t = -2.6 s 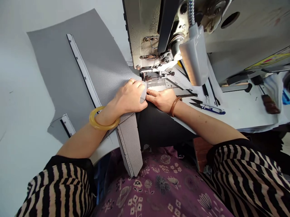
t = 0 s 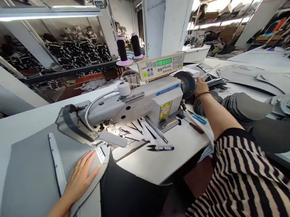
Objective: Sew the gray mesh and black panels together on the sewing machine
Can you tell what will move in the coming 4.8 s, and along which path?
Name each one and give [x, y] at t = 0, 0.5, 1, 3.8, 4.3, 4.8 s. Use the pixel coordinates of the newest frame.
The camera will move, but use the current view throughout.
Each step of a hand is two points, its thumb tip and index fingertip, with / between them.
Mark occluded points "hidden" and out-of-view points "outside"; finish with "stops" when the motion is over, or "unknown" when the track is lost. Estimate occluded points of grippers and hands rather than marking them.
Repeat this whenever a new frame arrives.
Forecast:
gray mesh panel with white trim strips: [50, 172] outside outside [55, 166] stops
black fabric panel: [129, 194] [129, 194] [129, 194] [137, 191] [142, 199] [131, 199]
left hand: [97, 167]/[96, 149] [106, 174]/[112, 159] outside [101, 164]/[109, 154] [106, 166]/[111, 154] [104, 175]/[107, 158]

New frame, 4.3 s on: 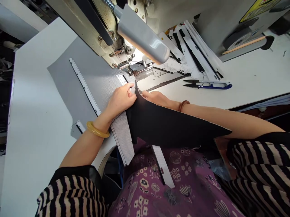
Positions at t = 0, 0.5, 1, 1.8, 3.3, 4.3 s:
black fabric panel: [168, 125] [158, 123] [161, 122] hidden [159, 124] [161, 117]
long white plastic strip with black edge: [159, 157] [157, 157] [157, 156] hidden [160, 153] [157, 146]
left hand: [131, 96]/[134, 86] [131, 103]/[131, 89] [128, 95]/[132, 92] [129, 88]/[134, 86] [124, 94]/[132, 85] [129, 89]/[133, 87]
right hand: [145, 98]/[146, 104] [143, 95]/[143, 98] [143, 95]/[140, 96] unknown

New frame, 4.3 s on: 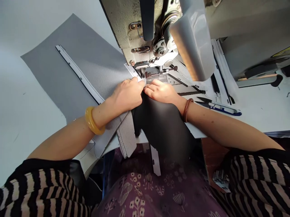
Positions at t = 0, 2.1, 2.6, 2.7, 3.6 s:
gray mesh panel with white trim strips: [82, 75] [78, 75] [75, 63] [75, 63] [86, 62]
black fabric panel: [163, 127] [164, 119] [144, 120] [140, 120] [125, 121]
long white plastic strip with black edge: [155, 158] [149, 148] [147, 155] [147, 157] [155, 134]
left hand: [136, 90]/[139, 88] [130, 95]/[137, 88] [127, 92]/[131, 95] [126, 91]/[132, 94] [122, 94]/[138, 84]
right hand: [148, 87]/[146, 93] [146, 93]/[144, 94] unknown

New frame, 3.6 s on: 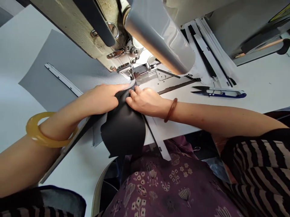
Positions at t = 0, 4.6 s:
black fabric panel: [125, 127] [142, 127]
right hand: [133, 98]/[134, 102] [137, 111]/[135, 110]

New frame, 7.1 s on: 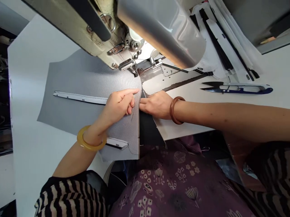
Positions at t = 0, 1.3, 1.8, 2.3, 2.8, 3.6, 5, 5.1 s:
gray mesh panel with white trim strips: [88, 96] [80, 95] [86, 97] [83, 97] [81, 96] [92, 94] [85, 85] [86, 84]
black fabric panel: [149, 128] [154, 120] [150, 120] [152, 116] [152, 112] [147, 106] [147, 101] [147, 101]
left hand: [133, 98]/[140, 93] [135, 80]/[138, 80] [134, 95]/[137, 86] [136, 89]/[139, 83] [132, 85]/[136, 84] [137, 105]/[139, 95] [137, 118]/[141, 101] [137, 117]/[141, 101]
right hand: [143, 105]/[143, 108] [143, 99]/[144, 101] [142, 102]/[143, 106] [144, 98]/[144, 103] [150, 110]/[147, 108] [148, 117]/[153, 119] [148, 113]/[148, 113] [148, 114]/[148, 114]

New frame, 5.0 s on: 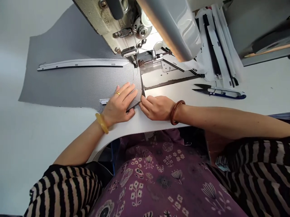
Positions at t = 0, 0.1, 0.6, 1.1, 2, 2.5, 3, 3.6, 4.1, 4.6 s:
gray mesh panel with white trim strips: [82, 66] [83, 66] [84, 65] [81, 65] [70, 62] [69, 51] [79, 49] [76, 50] [67, 50] [62, 40]
black fabric panel: [143, 93] [143, 93] [142, 96] [142, 94] [142, 97] [139, 89] [135, 89] [138, 89] [139, 90] [139, 77]
left hand: [131, 109]/[137, 93] [131, 108]/[137, 93] [131, 104]/[137, 93] [131, 103]/[138, 93] [135, 96]/[141, 85] [133, 84]/[138, 77] [129, 86]/[137, 84] [133, 90]/[140, 86] [132, 89]/[139, 87] [128, 77]/[138, 76]
right hand: [143, 105]/[143, 106] [143, 105]/[142, 106] [142, 109]/[138, 105] [146, 102]/[141, 100] [145, 97]/[144, 97] [142, 86]/[139, 84] [143, 90]/[139, 90] [144, 91]/[144, 95] [144, 92]/[145, 93] [142, 87]/[142, 80]

